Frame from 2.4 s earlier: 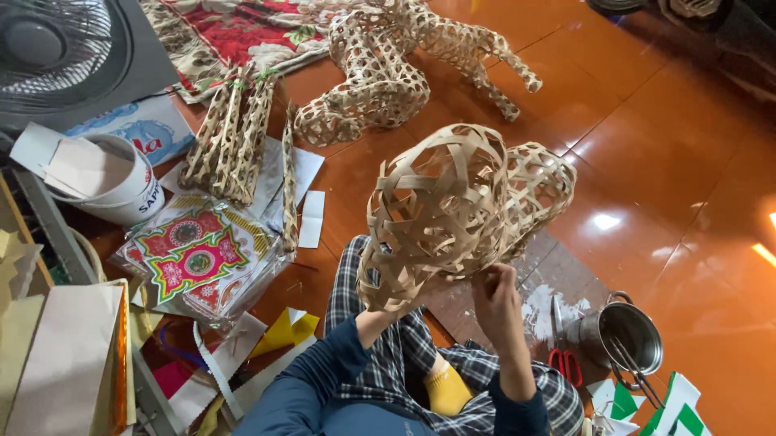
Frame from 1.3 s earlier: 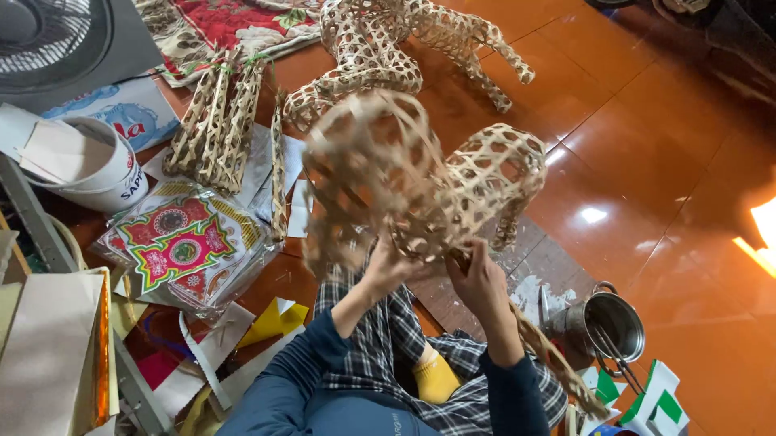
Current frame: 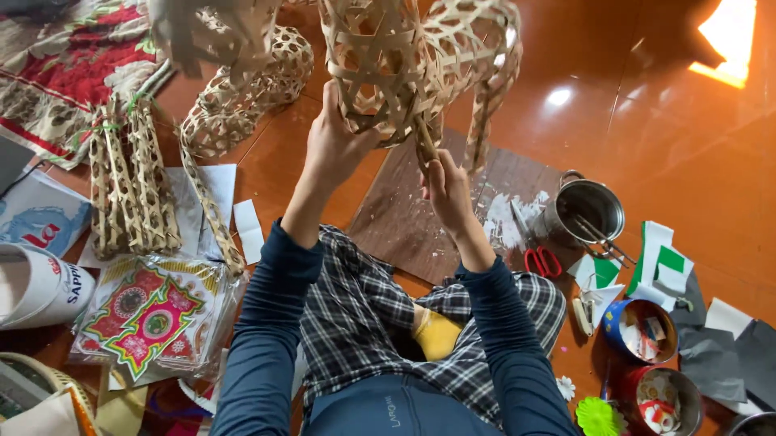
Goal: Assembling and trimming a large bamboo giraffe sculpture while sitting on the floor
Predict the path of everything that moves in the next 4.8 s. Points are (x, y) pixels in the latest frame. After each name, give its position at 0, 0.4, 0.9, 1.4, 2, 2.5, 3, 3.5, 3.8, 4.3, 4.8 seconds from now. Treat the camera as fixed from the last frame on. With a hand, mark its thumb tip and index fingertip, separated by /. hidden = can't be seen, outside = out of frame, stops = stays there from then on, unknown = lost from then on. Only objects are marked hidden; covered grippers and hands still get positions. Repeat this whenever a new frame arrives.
woven bamboo giraffe body: (412, 67) (419, 63) (429, 70) (433, 83) (441, 115) (437, 114) (434, 113) (422, 177) (435, 179) (435, 176) (443, 180)
narrow woven bamboo leg tube: (429, 155) (440, 230) (435, 216) (441, 225) (443, 210) (449, 200) (439, 208) (417, 270) (422, 270) (425, 269) (435, 285)
left hand: (381, 129)/(355, 88) (375, 129)/(352, 81) (384, 137)/(372, 88) (407, 141)/(377, 98) (437, 147)/(402, 105) unknown
right hand: (432, 160)/(420, 164) (433, 160)/(410, 181) (420, 163)/(414, 161) (428, 156)/(419, 160) (458, 158)/(446, 149) (470, 174)/(453, 162) (447, 157)/(436, 164) (382, 208)/(396, 213) (397, 215)/(408, 214) (398, 211)/(410, 211) (415, 215)/(425, 216)

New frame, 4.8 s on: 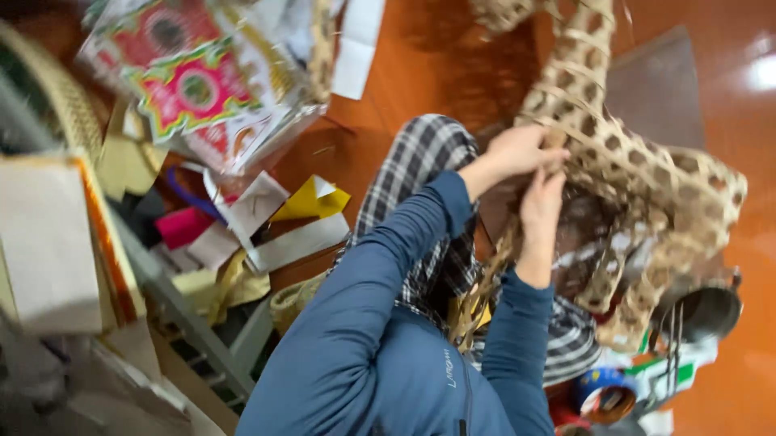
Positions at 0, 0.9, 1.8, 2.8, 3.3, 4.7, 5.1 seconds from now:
woven bamboo giraffe body: (612, 157) (593, 124) stops
narrow woven bamboo leg tube: (500, 257) (503, 225) stops
thin bamboo tying strip: hidden hidden (122, 86) (490, 227) (652, 261) (530, 230) (539, 187)
left hand: (562, 154)/(552, 147) (413, 96)/(409, 85) (136, 107)/(149, 112) (480, 231)/(474, 236) (460, 204)/(455, 215) (512, 224)/(514, 221) (525, 184)/(531, 184)
right hand: (542, 165)/(547, 168) (534, 224)/(537, 216) (524, 236)/(527, 229) (518, 241)/(518, 221) (687, 323)/(658, 317) (543, 243)/(547, 236) (540, 199)/(542, 198)

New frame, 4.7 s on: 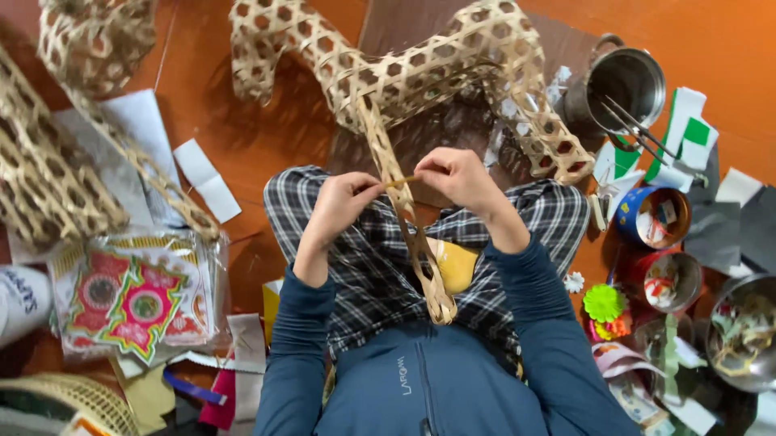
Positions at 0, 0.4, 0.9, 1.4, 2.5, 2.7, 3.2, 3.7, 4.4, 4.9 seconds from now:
woven bamboo giraffe body: (400, 82) (400, 82) (400, 82) (404, 85) (424, 90) (428, 92) (414, 86) (420, 89) (411, 86) (413, 88)
narrow woven bamboo leg tube: (404, 208) (404, 208) (404, 208) (415, 212) (438, 241) (436, 234) (437, 245) (430, 241) (433, 236) (426, 232)
thin bamboo tying strip: (398, 182) (383, 146) hidden hidden (362, 123) (365, 123) (362, 123) (368, 124) (344, 120) (349, 112)
left hand: (385, 191)/(386, 188) (373, 154)/(376, 150) (366, 148)/(370, 122) (360, 132)/(365, 127) (390, 130)/(385, 127) (388, 131)/(382, 127) (368, 129)/(371, 117) (372, 127)/(372, 121) (368, 123)/(366, 136) (371, 121)/(380, 129)
right hand: (413, 180)/(409, 175) (394, 151)/(393, 149) (380, 116)/(384, 119) (378, 124)/(374, 123) (387, 122)/(375, 115) (388, 122)/(385, 123) (380, 123)/(366, 113) (385, 105)/(367, 89) (386, 116)/(397, 120) (376, 118)/(371, 120)

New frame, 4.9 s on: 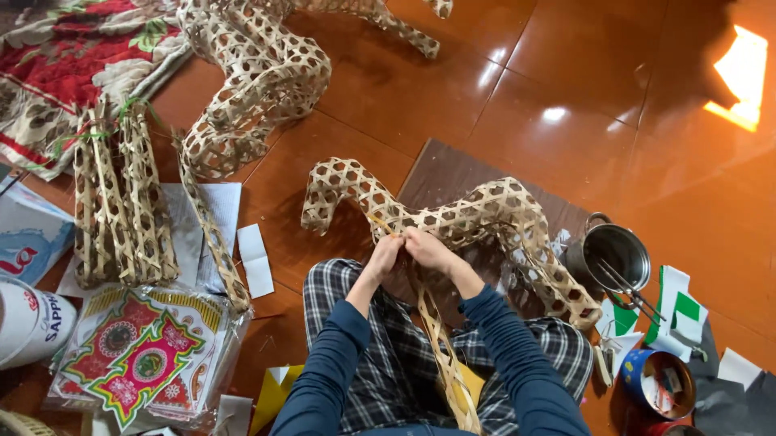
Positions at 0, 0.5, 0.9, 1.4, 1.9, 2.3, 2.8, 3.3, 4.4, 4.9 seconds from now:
woven bamboo giraffe body: (443, 224) (447, 222) (448, 221) (449, 218) (449, 226) (450, 219) (447, 224) (434, 209) (411, 198) (399, 196)
narrow woven bamboo leg tube: (439, 337) (445, 343) (449, 348) (451, 352) (433, 351) (443, 345) (424, 313) stops
thin bamboo tying strip: (390, 230) (407, 238) (405, 239) (409, 235) (403, 245) (413, 211) (389, 227) (362, 210) (355, 220) (379, 228)
red-handled scissors: hidden hidden hidden hidden hidden hidden hidden hidden (532, 308) (416, 248)
left hand: (406, 240)/(411, 248) (413, 250)/(413, 245) (410, 243)/(412, 241) (408, 246)/(403, 222) (410, 253)/(406, 252) (411, 245)/(410, 245) (400, 226)/(407, 239) (375, 219)/(384, 232) (375, 211)/(377, 211) (393, 231)/(395, 230)
right hand: (410, 239)/(406, 240) (412, 245)/(413, 247) (409, 247)/(407, 240) (414, 247)/(414, 247) (408, 244)/(403, 247) (405, 242)/(397, 237) (475, 295)/(478, 292) (549, 304)/(556, 304) (538, 334)/(537, 304) (419, 256)/(421, 243)

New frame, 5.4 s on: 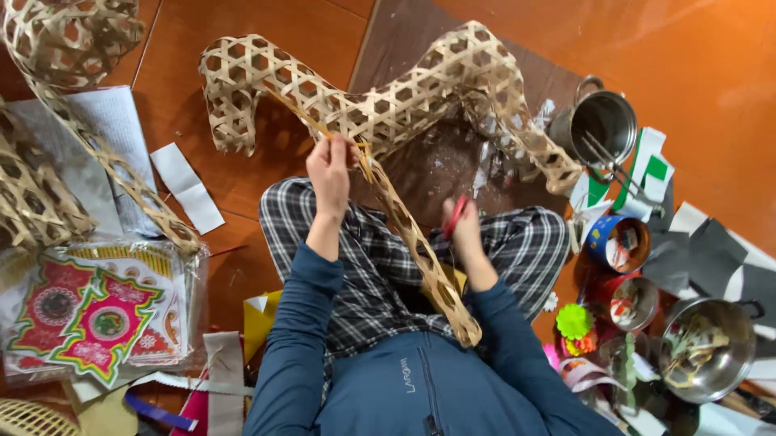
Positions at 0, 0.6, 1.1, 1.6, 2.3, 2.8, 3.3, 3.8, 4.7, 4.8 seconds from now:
woven bamboo giraffe body: (394, 111) (389, 100) (378, 106) (387, 92) (570, 87) (572, 87) (564, 94) (576, 111) (547, 85) (542, 88)
narrow woven bamboo leg tube: (415, 242) (415, 242) (415, 242) (414, 226) (458, 227) (475, 229) (482, 252) (488, 267) (451, 243) (449, 240)
thin bamboo tying strip: (315, 125) (401, 156) (486, 169) (449, 162) (557, 124) (549, 115) (580, 108) (573, 87) (550, 156) (557, 150)
red-handled scissors: (460, 208) (455, 188) stops
left hand: (340, 136)/(355, 147) (413, 185)/(413, 193) (344, 139)/(336, 134) (329, 113)/(317, 111) (497, 118)/(503, 107) (504, 125)/(513, 104) (513, 98)/(505, 67) (576, 133)/(542, 132) (538, 95)/(519, 71) (538, 96)/(523, 74)
right hand: (446, 199)/(454, 203) (447, 174)/(439, 163) (470, 183)/(468, 183) (452, 171)/(457, 169) (540, 154)/(542, 121) (546, 118)/(544, 111) (554, 117)/(554, 122) (528, 114)/(513, 94) (576, 165)/(565, 159) (577, 161)/(576, 155)

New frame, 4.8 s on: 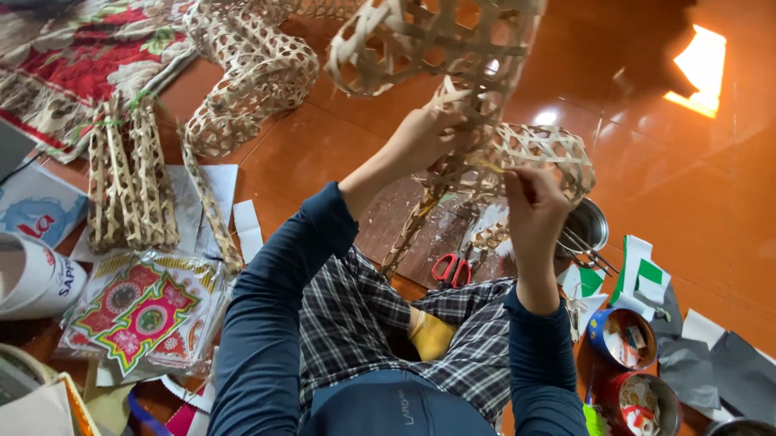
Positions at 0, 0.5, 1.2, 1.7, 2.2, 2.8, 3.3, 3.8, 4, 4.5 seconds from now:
woven bamboo giraffe body: (485, 139) (482, 134) (475, 114) (480, 119) (478, 130) (489, 133) (490, 125) (477, 119) (475, 121) (474, 114)
narrow woven bamboo leg tube: (412, 224) (408, 227) (413, 228) (409, 220) (409, 223) (412, 222) (409, 229) (405, 231) (403, 237) (402, 225)
thin bamboo tying strip: (489, 167) (488, 155) (488, 138) (487, 129) (477, 123) (477, 128) (482, 125) (477, 132) (475, 135) (471, 142)
left hand: (478, 138)/(471, 130) (479, 148)/(481, 139) (482, 145)/(483, 126) (478, 137)/(479, 110) (459, 129)/(447, 132) (457, 120)/(452, 111) (455, 164)/(456, 155) (467, 143)/(472, 148) (472, 157)/(468, 151) (470, 151)/(464, 141)
right hand: (503, 175)/(503, 172) (531, 163)/(531, 170) (484, 148)/(474, 142) (472, 148)/(461, 138) (475, 154)/(472, 124) (475, 144)/(465, 128) (475, 137)/(470, 129) (461, 162)/(486, 118) (469, 158)/(466, 127) (461, 154)/(466, 152)

